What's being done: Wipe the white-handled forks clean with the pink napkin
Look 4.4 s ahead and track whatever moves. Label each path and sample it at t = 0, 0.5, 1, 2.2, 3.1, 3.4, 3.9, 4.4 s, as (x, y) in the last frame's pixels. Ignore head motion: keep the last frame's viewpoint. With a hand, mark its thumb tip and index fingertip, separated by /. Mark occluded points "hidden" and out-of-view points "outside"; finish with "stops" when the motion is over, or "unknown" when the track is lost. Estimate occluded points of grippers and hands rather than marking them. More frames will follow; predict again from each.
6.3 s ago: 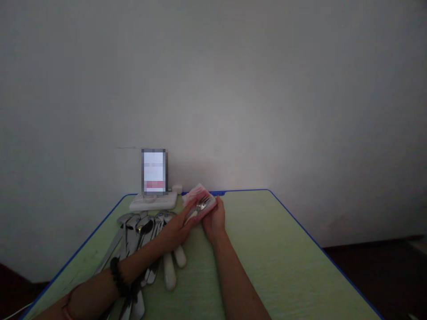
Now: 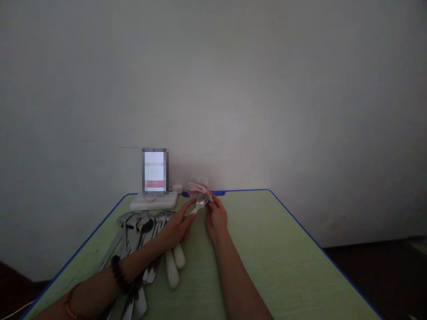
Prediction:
pink napkin: (199, 189) (201, 189) (202, 190) (208, 187) (217, 193) (217, 194) (215, 192) (211, 190)

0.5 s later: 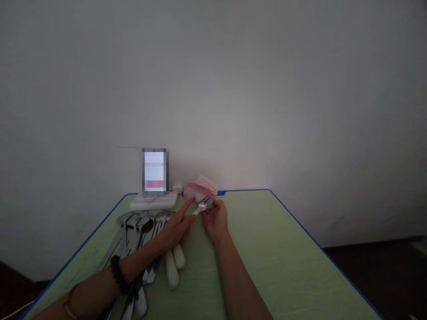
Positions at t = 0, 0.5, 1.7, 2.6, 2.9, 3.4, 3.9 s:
pink napkin: (201, 189) (202, 189) (208, 187) (217, 193) (218, 194) (215, 192) (212, 190)

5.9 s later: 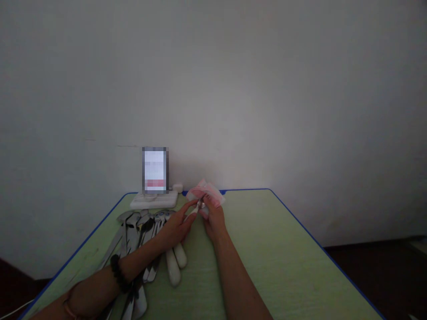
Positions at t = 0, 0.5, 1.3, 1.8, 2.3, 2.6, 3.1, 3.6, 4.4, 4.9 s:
right hand: (203, 198)/(201, 192) (212, 195)/(210, 193) (208, 196)/(207, 194) (207, 198)/(206, 197) (204, 203)/(203, 198) (201, 207)/(200, 201) (214, 194)/(207, 191) (203, 202)/(200, 196) (203, 203)/(200, 200) unknown

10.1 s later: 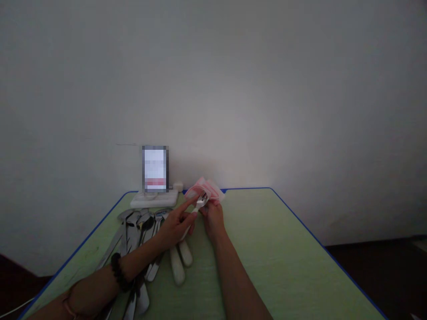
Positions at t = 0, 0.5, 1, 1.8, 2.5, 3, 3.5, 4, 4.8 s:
white-handled fork: (195, 211) (197, 213) (197, 208) (200, 207) (197, 200) (195, 200) (198, 207) stops
left hand: (197, 212)/(199, 196) (197, 214)/(199, 201) (197, 208)/(191, 209) (198, 217)/(204, 215) (195, 210)/(200, 209) (196, 212)/(202, 211) (199, 218)/(204, 223) (200, 217)/(205, 220) (200, 218)/(206, 213)
right hand: (203, 199)/(201, 192) (214, 194)/(209, 191) (206, 193)/(203, 191) (215, 191)/(204, 190) (226, 196)/(218, 190) (216, 195)/(214, 192) (222, 190)/(208, 191) (218, 190)/(209, 192) (209, 192)/(209, 199)

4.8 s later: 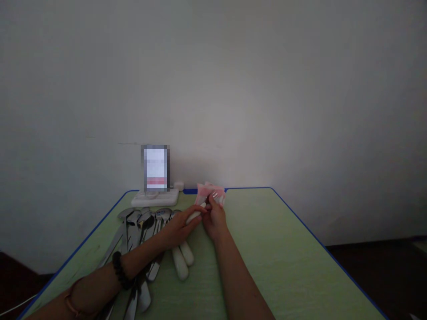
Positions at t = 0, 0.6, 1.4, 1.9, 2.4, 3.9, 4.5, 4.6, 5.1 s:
left hand: (201, 217)/(207, 212) (201, 217)/(207, 213) (200, 214)/(205, 210) (201, 215)/(206, 211) (200, 215)/(206, 212) (202, 220)/(206, 209) (197, 210)/(203, 203) (197, 210)/(203, 202) (198, 209)/(199, 207)
right hand: (209, 191)/(210, 198) (220, 189)/(211, 192) (211, 192)/(207, 194) (213, 192)/(208, 194) (220, 191)/(209, 189) (215, 192)/(213, 191) (211, 194)/(211, 194) (214, 193)/(214, 194) (218, 191)/(213, 189)

